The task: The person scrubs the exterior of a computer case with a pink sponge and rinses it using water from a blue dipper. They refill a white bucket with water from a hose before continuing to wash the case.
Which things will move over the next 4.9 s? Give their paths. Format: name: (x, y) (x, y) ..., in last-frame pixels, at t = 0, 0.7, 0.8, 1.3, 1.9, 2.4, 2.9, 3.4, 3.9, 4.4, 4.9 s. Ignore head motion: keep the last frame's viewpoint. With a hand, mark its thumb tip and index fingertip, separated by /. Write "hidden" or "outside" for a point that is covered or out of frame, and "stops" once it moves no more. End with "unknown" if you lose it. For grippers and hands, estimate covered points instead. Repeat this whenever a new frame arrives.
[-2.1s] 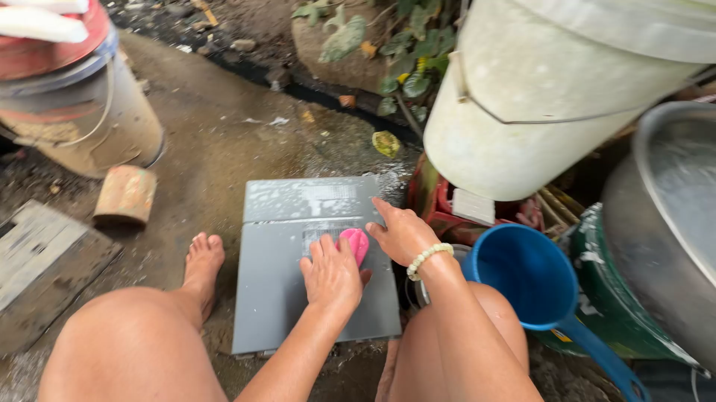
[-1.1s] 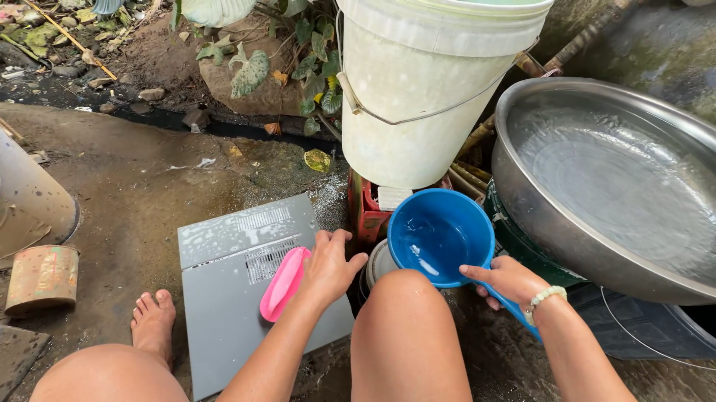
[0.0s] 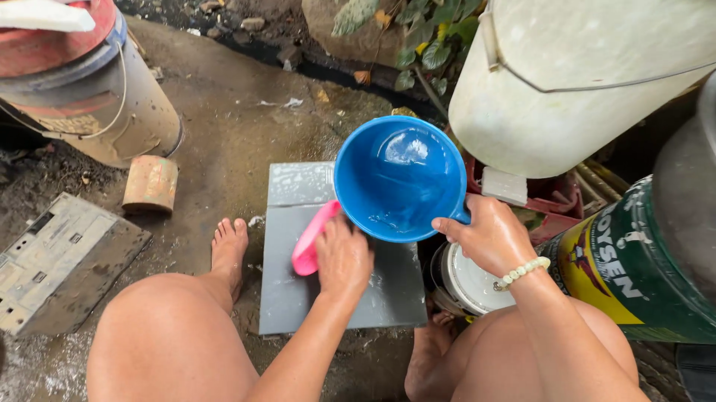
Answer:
pink scrub brush: (317, 238) (303, 213) (313, 224) (294, 227) (297, 236) (305, 237) (319, 251) (308, 229) (311, 251) (344, 270) (327, 272)
blue plastic dipper: (401, 180) (380, 181) (379, 196) (378, 237) (378, 237) (378, 237) (378, 237) (379, 232) (383, 215) (391, 187) (365, 200)
left hand: (368, 250)/(357, 222) (320, 227)/(293, 215) (326, 243)/(301, 224) (311, 244)/(282, 227) (309, 251)/(287, 237) (314, 253)/(295, 237) (319, 265)/(309, 251) (312, 248)/(300, 233) (327, 268)/(303, 252) (360, 295)/(339, 268) (344, 294)/(317, 271)
right hand: (433, 225)/(461, 233) (413, 222)/(422, 238) (417, 229)/(427, 246) (607, 234)/(570, 130) (433, 251)/(445, 211) (427, 263)/(439, 217) (589, 360)/(621, 160) (414, 235)/(437, 237) (418, 234)/(430, 245) (423, 216)/(430, 229) (403, 224)/(421, 232)

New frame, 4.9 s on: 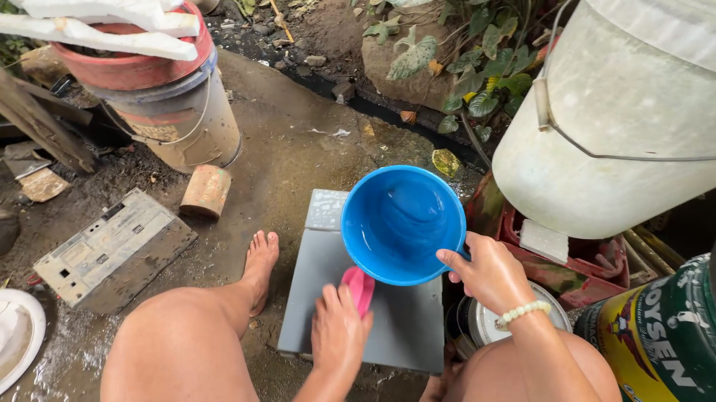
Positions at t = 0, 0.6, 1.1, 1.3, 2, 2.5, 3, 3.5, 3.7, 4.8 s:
pink scrub brush: (357, 291) (354, 271) (372, 270) (410, 306) (508, 227) (472, 233) (355, 303) (370, 302) (336, 272) (292, 284)
blue plastic dipper: (404, 226) (419, 221) (530, 288) (535, 307) (545, 309) stops
left hand: (369, 317)/(345, 289) (363, 297)/(341, 275) (382, 295)/(367, 273) (407, 328)/(393, 299) (502, 251)/(504, 214) (465, 254)/(464, 221) (364, 331)/(341, 310) (378, 327)/(354, 299) (349, 298)/(327, 278) (312, 299)/(280, 287)
right hand: (439, 254)/(456, 264) (453, 254)/(458, 264) (571, 317)/(584, 342) (577, 332)/(591, 354) (513, 286)/(514, 280) (456, 314)/(457, 288) (436, 338)/(429, 314) (428, 346)/(432, 322) stops

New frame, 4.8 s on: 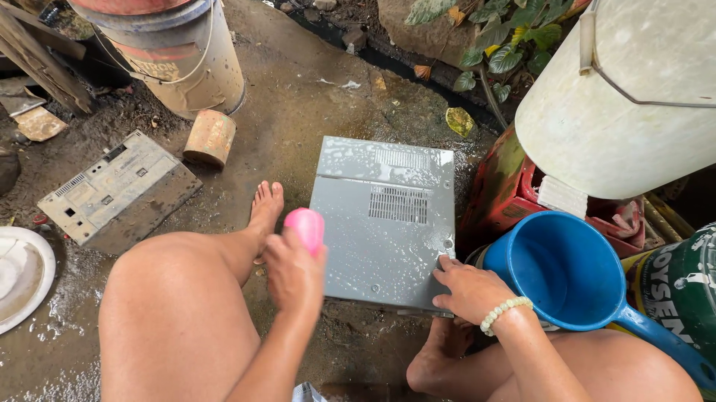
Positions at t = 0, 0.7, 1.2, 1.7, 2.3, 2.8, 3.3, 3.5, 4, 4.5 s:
pink scrub brush: (303, 233) (364, 202) (328, 179) (315, 176) (428, 221) (446, 261) (441, 277) (458, 245) (347, 212) (447, 185)
left hand: (323, 249)/(291, 236) (372, 209)/(354, 200) (347, 192)/(316, 182) (333, 190)/(302, 178) (418, 231)/(413, 210) (437, 282)/(434, 249) (435, 304)/(425, 270) (440, 269)/(434, 232) (369, 239)/(343, 220) (451, 215)/(442, 181)
right hand: (440, 302)/(440, 274) (437, 305)/(441, 281) (436, 307)/(440, 278) (428, 307)/(434, 272) (435, 318)/(438, 271) (474, 279)/(461, 277) (509, 232)/(515, 252) (461, 256)/(440, 264) (428, 312)/(427, 282) (412, 347)/(411, 303)

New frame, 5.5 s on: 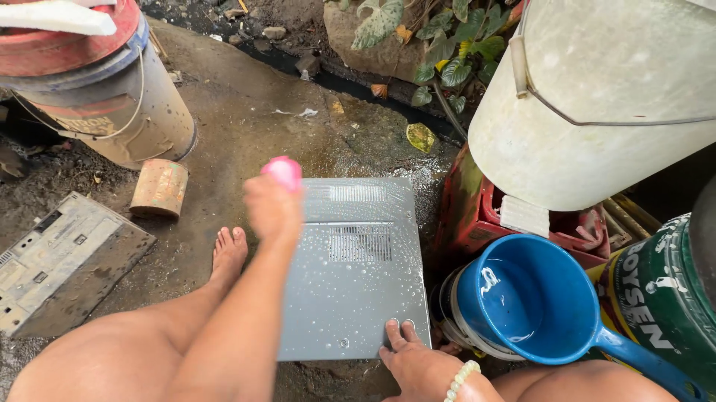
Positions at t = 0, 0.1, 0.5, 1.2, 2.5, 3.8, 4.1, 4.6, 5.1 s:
pink scrub brush: (281, 178) (261, 179) (434, 200) (348, 292) (398, 307) (288, 236) (359, 281) (363, 308) (352, 312)
left hand: (297, 186)/(267, 185) (286, 188)/(255, 181) (435, 221)/(421, 195) (349, 312)/(317, 286) (387, 323)/(368, 298) (317, 248)/(283, 237) (364, 306)/(339, 282) (370, 335)/(341, 297) (365, 341)/(333, 304)
right hand: outside/(385, 349) outside/(381, 351) outside/(379, 351) (385, 394)/(391, 341) (427, 246)/(425, 263) (399, 325)/(399, 294) (391, 352)/(385, 299) stops

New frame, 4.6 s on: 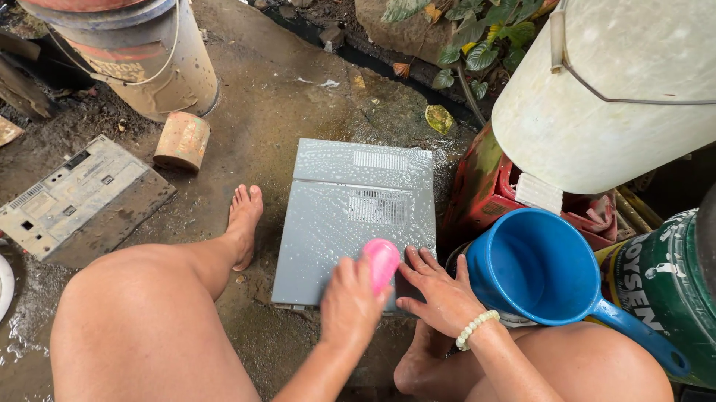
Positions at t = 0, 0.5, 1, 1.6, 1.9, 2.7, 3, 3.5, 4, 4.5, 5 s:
pink scrub brush: (379, 265) (369, 268) (284, 240) (289, 191) (388, 188) (423, 181) (451, 224) (424, 153) (319, 137) (396, 203) (397, 206)
left hand: (384, 290)/(360, 252) (379, 295)/(352, 259) (306, 253)/(272, 244) (310, 205)/(277, 193) (403, 208)/(378, 186) (423, 201)/(414, 172) (441, 250)/(445, 215) (434, 178)/(414, 149) (343, 149)/(315, 138) (399, 227)/(385, 195) (404, 230)/(390, 198)

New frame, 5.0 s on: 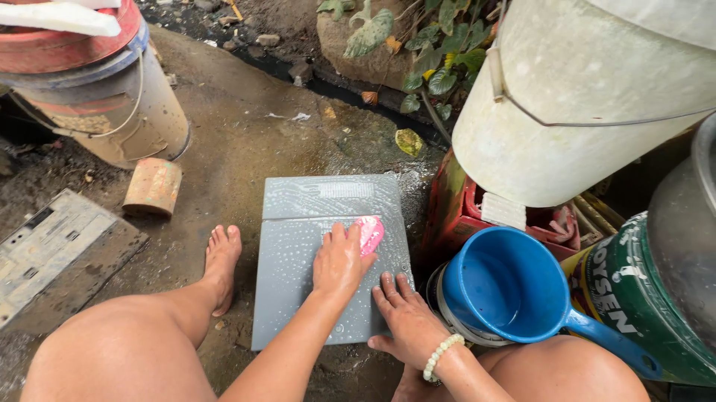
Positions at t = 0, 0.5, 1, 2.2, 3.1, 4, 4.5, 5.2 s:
pink scrub brush: (367, 237) (332, 250) (361, 266) (366, 261) (356, 279) (288, 260) (341, 266) (335, 258)
left hand: (375, 259)/(359, 229) (344, 270)/(319, 246) (376, 287)/(352, 260) (381, 279)/(355, 257) (369, 302)/(347, 276) (314, 277)/(281, 260) (359, 286)/(331, 263) (352, 276)/(323, 257)
right hand: (375, 346)/(380, 287) (372, 342)/(380, 284) (375, 344)/(380, 284) (374, 342)/(382, 281) (374, 337)/(382, 284) (376, 329)/(380, 282) stops

